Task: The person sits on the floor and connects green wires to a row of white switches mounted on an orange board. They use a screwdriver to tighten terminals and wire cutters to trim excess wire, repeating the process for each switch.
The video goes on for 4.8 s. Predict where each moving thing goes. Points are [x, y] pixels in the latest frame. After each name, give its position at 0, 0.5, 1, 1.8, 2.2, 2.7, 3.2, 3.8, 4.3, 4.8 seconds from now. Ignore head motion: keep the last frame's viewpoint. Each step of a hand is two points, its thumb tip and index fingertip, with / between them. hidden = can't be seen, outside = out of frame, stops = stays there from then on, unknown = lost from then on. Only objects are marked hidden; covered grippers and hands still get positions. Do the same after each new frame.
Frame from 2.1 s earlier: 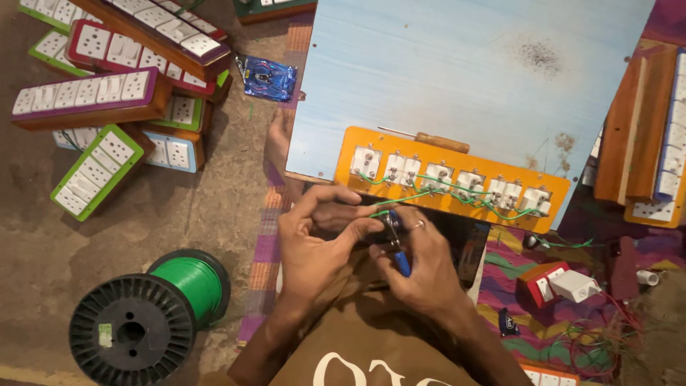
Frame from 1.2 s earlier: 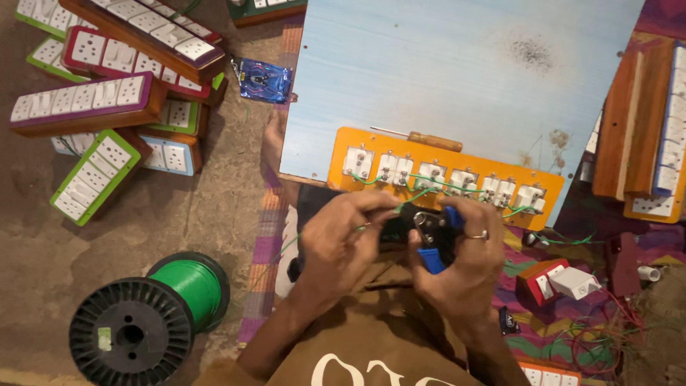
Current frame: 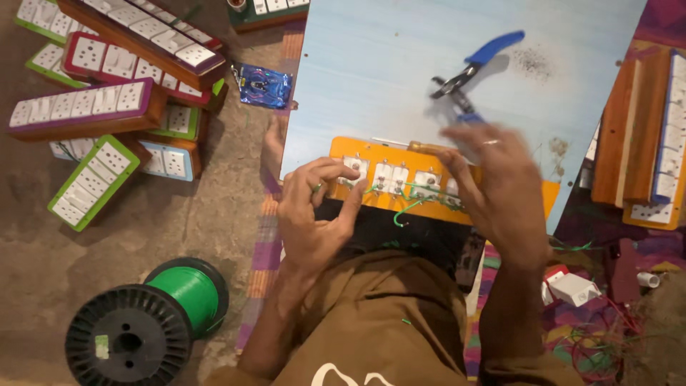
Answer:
blue-handled wire cutters: [467, 81] [453, 103] stops
screwdriver with amber handle: [418, 147] [395, 165] [362, 191] [418, 209] [398, 220] [395, 215] [392, 208] [383, 192] [373, 175] [375, 185]
long green wire: [316, 190] [330, 192] [327, 187] hidden hidden hidden hidden hidden hidden hidden
left hand: [361, 183]/[343, 176] [365, 183]/[342, 183] [358, 187]/[349, 174] [362, 176]/[340, 175] [329, 190]/[329, 168] [328, 204]/[338, 179] [331, 199]/[344, 174] [341, 188]/[350, 162] [360, 184]/[353, 165] [358, 190]/[362, 169]
right hand: [444, 151]/[453, 132] [444, 169]/[464, 148] [358, 228]/[359, 202] [388, 197]/[402, 185] [378, 198]/[380, 188] [376, 191]/[379, 179] [374, 188]/[378, 173] [375, 190]/[376, 163] [402, 183]/[422, 169] [375, 201]/[390, 190]

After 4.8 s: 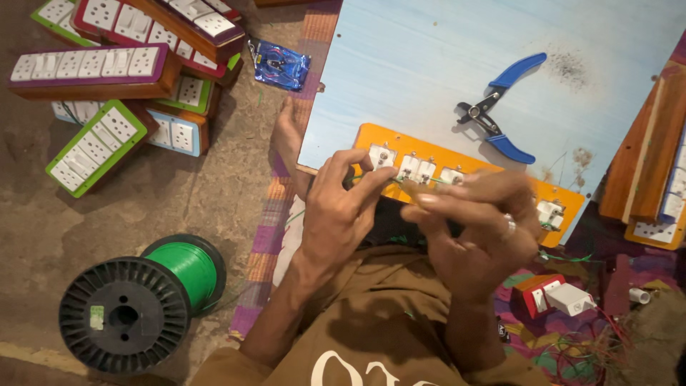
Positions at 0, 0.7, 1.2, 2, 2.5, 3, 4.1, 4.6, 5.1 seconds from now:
screwdriver with amber handle: [412, 189] [403, 180] [407, 180] [426, 196] [437, 205] [478, 240] hidden [379, 320] [517, 274]
long green wire: hidden hidden hidden hidden hidden [357, 198] [247, 268] [370, 270] [448, 294]
left hand: [381, 189]/[389, 168] [381, 184]/[388, 165] [385, 185]/[384, 167] [410, 200]/[390, 171] [403, 180]/[435, 181] [363, 163]/[364, 158] [167, 335]/[160, 318] [287, 298]/[292, 275] [445, 284]/[452, 249]
right hand: [407, 204]/[426, 194] [418, 190]/[410, 188] [429, 180]/[423, 179] [405, 196]/[403, 180] [421, 193]/[440, 186] [448, 232]/[444, 232] [381, 220]/[376, 230] [381, 349]/[363, 353] [498, 271]/[486, 231]

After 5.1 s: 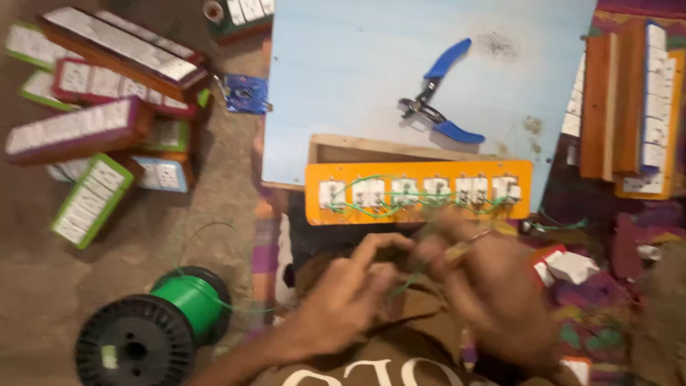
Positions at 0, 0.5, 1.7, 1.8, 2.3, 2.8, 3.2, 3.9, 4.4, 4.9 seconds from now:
blue-handled wire cutters: [431, 100] [431, 100] [498, 245] [480, 266] [487, 293] [475, 252] [485, 254] [446, 94] stops
screwdriver with amber handle: [456, 253] hidden [422, 144] [422, 144] [422, 144] [422, 144] [422, 144] hidden hidden hidden
orange board with white switches: [419, 192] [417, 187] [403, 179] stops
long green wire: [402, 285] [399, 105] [447, 82] [455, 96] [433, 133] [425, 117] [449, 138] [407, 104] [413, 91] [416, 92]
left hand: [396, 275]/[406, 243] [450, 214]/[448, 210] [457, 226]/[450, 200] [459, 235]/[451, 205] [472, 250]/[494, 237] [449, 218]/[450, 200] [450, 240]/[435, 233] [410, 216]/[423, 193] [437, 206]/[440, 194] [440, 204]/[442, 192]
right hand: [445, 254]/[425, 219] [425, 106]/[419, 87] [488, 260]/[481, 235] [461, 273]/[467, 239] [474, 303]/[464, 271] [450, 250]/[467, 207] [468, 249]/[480, 235] [421, 153]/[417, 152] [454, 202]/[462, 173] [453, 202]/[461, 171]

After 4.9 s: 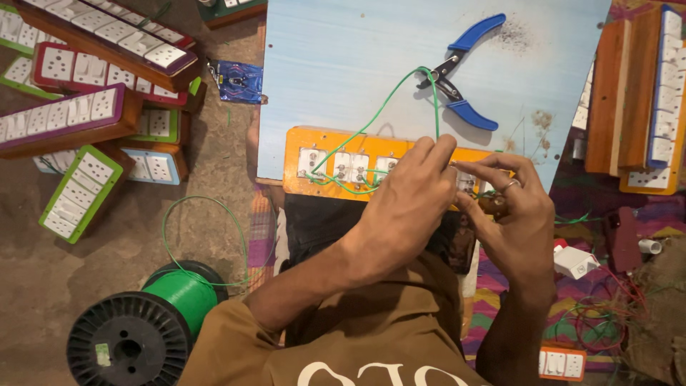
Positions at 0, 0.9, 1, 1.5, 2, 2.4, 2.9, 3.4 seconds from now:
long green wire: [418, 70] [419, 80] [414, 82] [414, 83] [406, 75] [408, 64] [406, 75] [407, 79]
left hand: [441, 197]/[443, 184] [449, 195]/[446, 183] [439, 190]/[439, 177] [420, 200]/[435, 184] [426, 187]/[427, 174] [433, 187]/[446, 171] [452, 190]/[449, 174] [453, 195]/[455, 174]
right hand: [455, 193]/[465, 160] [463, 197]/[464, 163] [460, 194]/[465, 165] [469, 189]/[461, 177] [460, 202]/[468, 166] [454, 203]/[470, 160] [475, 279]/[485, 241] [501, 242]/[520, 208]

